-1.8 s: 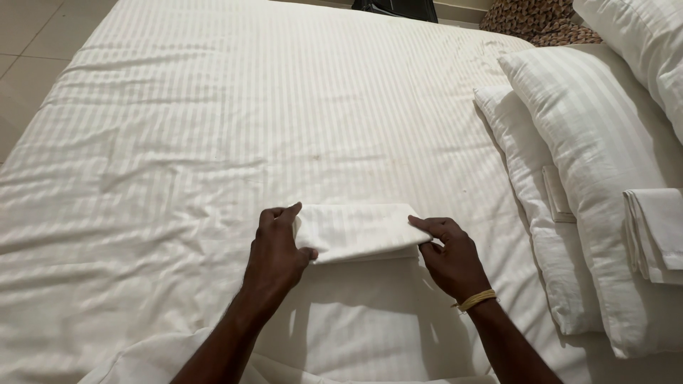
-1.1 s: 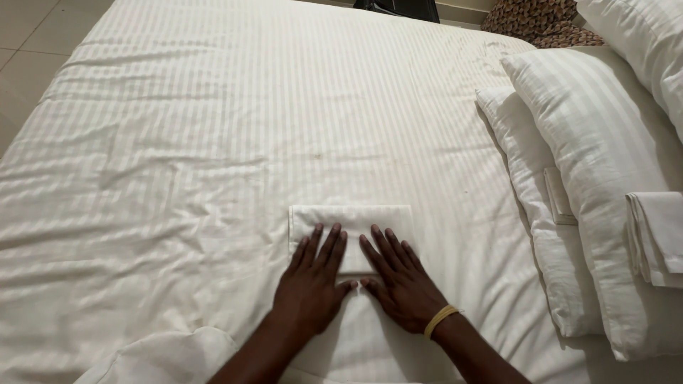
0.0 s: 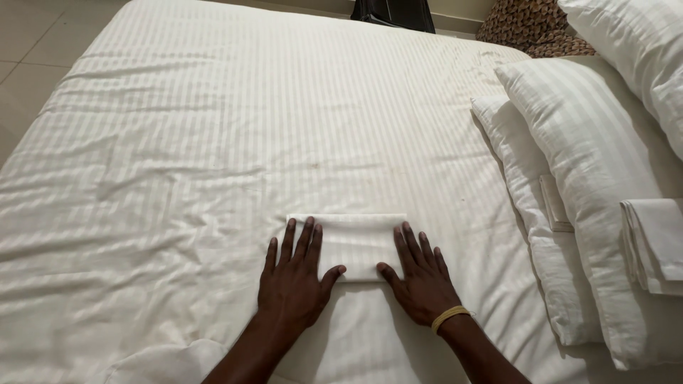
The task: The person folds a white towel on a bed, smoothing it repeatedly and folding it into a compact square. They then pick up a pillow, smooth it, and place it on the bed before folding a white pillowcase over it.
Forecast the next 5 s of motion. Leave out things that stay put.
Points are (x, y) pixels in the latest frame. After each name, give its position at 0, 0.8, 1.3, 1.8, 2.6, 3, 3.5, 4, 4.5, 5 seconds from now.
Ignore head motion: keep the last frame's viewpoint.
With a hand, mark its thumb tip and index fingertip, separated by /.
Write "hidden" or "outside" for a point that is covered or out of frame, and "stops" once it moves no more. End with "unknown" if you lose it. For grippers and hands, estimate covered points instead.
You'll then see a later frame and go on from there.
folded white towel: (350, 247) (357, 251) (357, 244) (361, 224) (354, 265) (353, 269) (354, 267) (353, 266) (350, 264) (348, 257)
left hand: (344, 266)/(318, 220) (311, 247)/(288, 228) (301, 236)/(288, 223) (278, 198)/(297, 203) (306, 271)/(292, 241) (304, 275)/(302, 243) (307, 261)/(313, 246) (312, 246)/(303, 240) (317, 275)/(279, 219) (316, 277)/(298, 204)
right hand: (381, 266)/(401, 227) (406, 246)/(423, 241) (415, 242)/(413, 234) (459, 208)/(425, 225) (402, 255)/(410, 228) (408, 261)/(419, 239) (401, 257)/(409, 234) (404, 243)/(403, 245) (403, 247)/(415, 227) (392, 253)/(392, 236)

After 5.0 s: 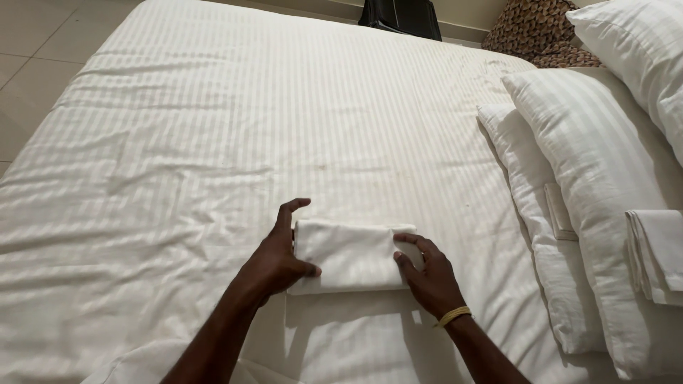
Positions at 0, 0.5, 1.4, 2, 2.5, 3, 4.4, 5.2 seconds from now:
left hand: (322, 275)/(305, 202) (315, 289)/(324, 228) (336, 295)/(313, 223) (353, 306)/(325, 220) (363, 296)/(335, 236) (376, 314)/(358, 245) (360, 306)/(336, 230) (323, 277)/(341, 250)
right hand: (397, 254)/(396, 238) (388, 260)/(392, 236) (369, 287)/(400, 234) (373, 286)/(408, 226) (367, 282)/(381, 242) (366, 279)/(379, 236) (372, 276)/(396, 236) (413, 288)/(395, 238)

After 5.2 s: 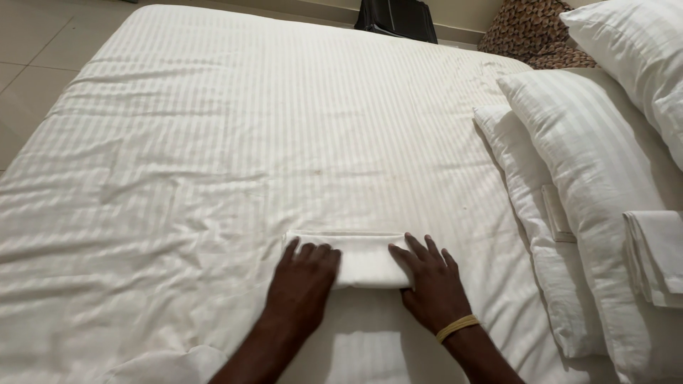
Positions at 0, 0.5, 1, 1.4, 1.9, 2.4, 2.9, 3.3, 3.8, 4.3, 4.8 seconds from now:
folded white towel: (353, 261) (370, 226) (368, 247) (355, 271) (348, 265) stops
left hand: (318, 283)/(336, 255) (318, 234)/(314, 209) (313, 233)/(289, 209) (303, 263)/(279, 217) (360, 301)/(345, 247) (367, 302)/(333, 231) (366, 311)/(344, 242) (360, 308)/(330, 233) (363, 301)/(346, 244) (349, 285)/(328, 238) (320, 265)/(291, 219)
right hand: (410, 292)/(392, 242) (420, 238)/(423, 224) (422, 232)/(419, 246) (408, 254)/(419, 248) (362, 288)/(366, 247) (367, 287)/(393, 237) (359, 286)/(377, 241) (368, 284)/(377, 242) (362, 290)/(370, 247) (368, 277)/(379, 235) (382, 269)/(404, 230)

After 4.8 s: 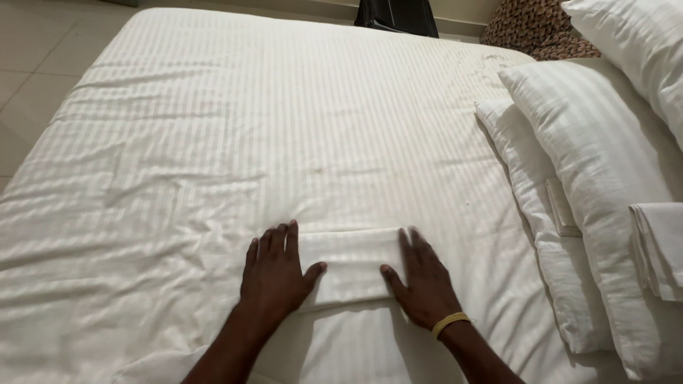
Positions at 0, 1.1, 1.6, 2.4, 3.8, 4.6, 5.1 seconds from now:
folded white towel: (349, 267) (357, 287) (341, 294) (355, 283) (359, 297) (352, 293) (363, 279)
left hand: (323, 265)/(293, 220) (325, 300)/(289, 270) (324, 272)/(311, 266) (332, 271)/(333, 261) (325, 277)/(330, 273) (327, 265)/(335, 241) (345, 269)/(342, 249)
right hand: (385, 268)/(406, 229) (426, 238)/(407, 239) (367, 269)/(368, 278) (374, 271)/(367, 257) (377, 269)/(363, 272) (410, 233)/(382, 226) (380, 251)/(380, 236)

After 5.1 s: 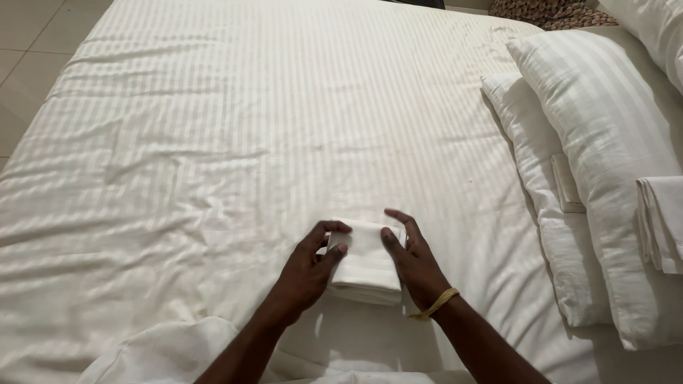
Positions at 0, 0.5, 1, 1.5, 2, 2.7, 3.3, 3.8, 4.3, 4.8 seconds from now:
folded white towel: (366, 259) (358, 246) (357, 247) (359, 246) (349, 245) (352, 244) (353, 241) (355, 240) stops
left hand: (347, 249)/(344, 229) (356, 270)/(339, 215) (363, 289)/(354, 230) (357, 250)/(345, 216) (347, 250)/(339, 213) (339, 263)/(326, 224) (383, 277)/(383, 242) (358, 272)/(340, 240) (345, 257)/(317, 217) (353, 251)/(319, 253)
right hand: (383, 232)/(383, 217) (367, 252)/(376, 214) (358, 266)/(358, 218) (371, 252)/(391, 210) (351, 249)/(358, 216) (373, 253)/(382, 219) (378, 231)/(378, 206) (367, 262)/(399, 219) (386, 244)/(392, 231) (383, 236)/(407, 206)

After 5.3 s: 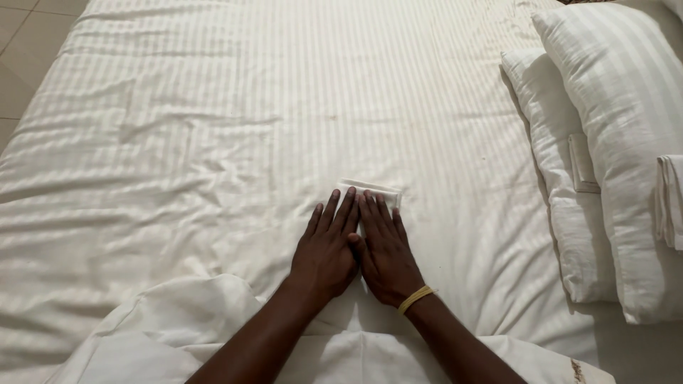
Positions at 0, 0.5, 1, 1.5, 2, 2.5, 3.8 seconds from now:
folded white towel: (365, 213) (364, 217) (366, 216) (357, 201) (351, 199) (347, 199) (190, 162)
left hand: (361, 235)/(356, 198) (362, 231)/(352, 196) (373, 239)/(348, 190) (371, 220)/(326, 170) (361, 216)/(344, 179) (363, 219)/(351, 184) (202, 180)/(180, 142)
right hand: (354, 235)/(362, 197) (371, 227)/(381, 191) (382, 213)/(402, 179) (384, 210)/(388, 181) (375, 214)/(388, 184) (372, 216)/(367, 193) (328, 266)/(337, 212)

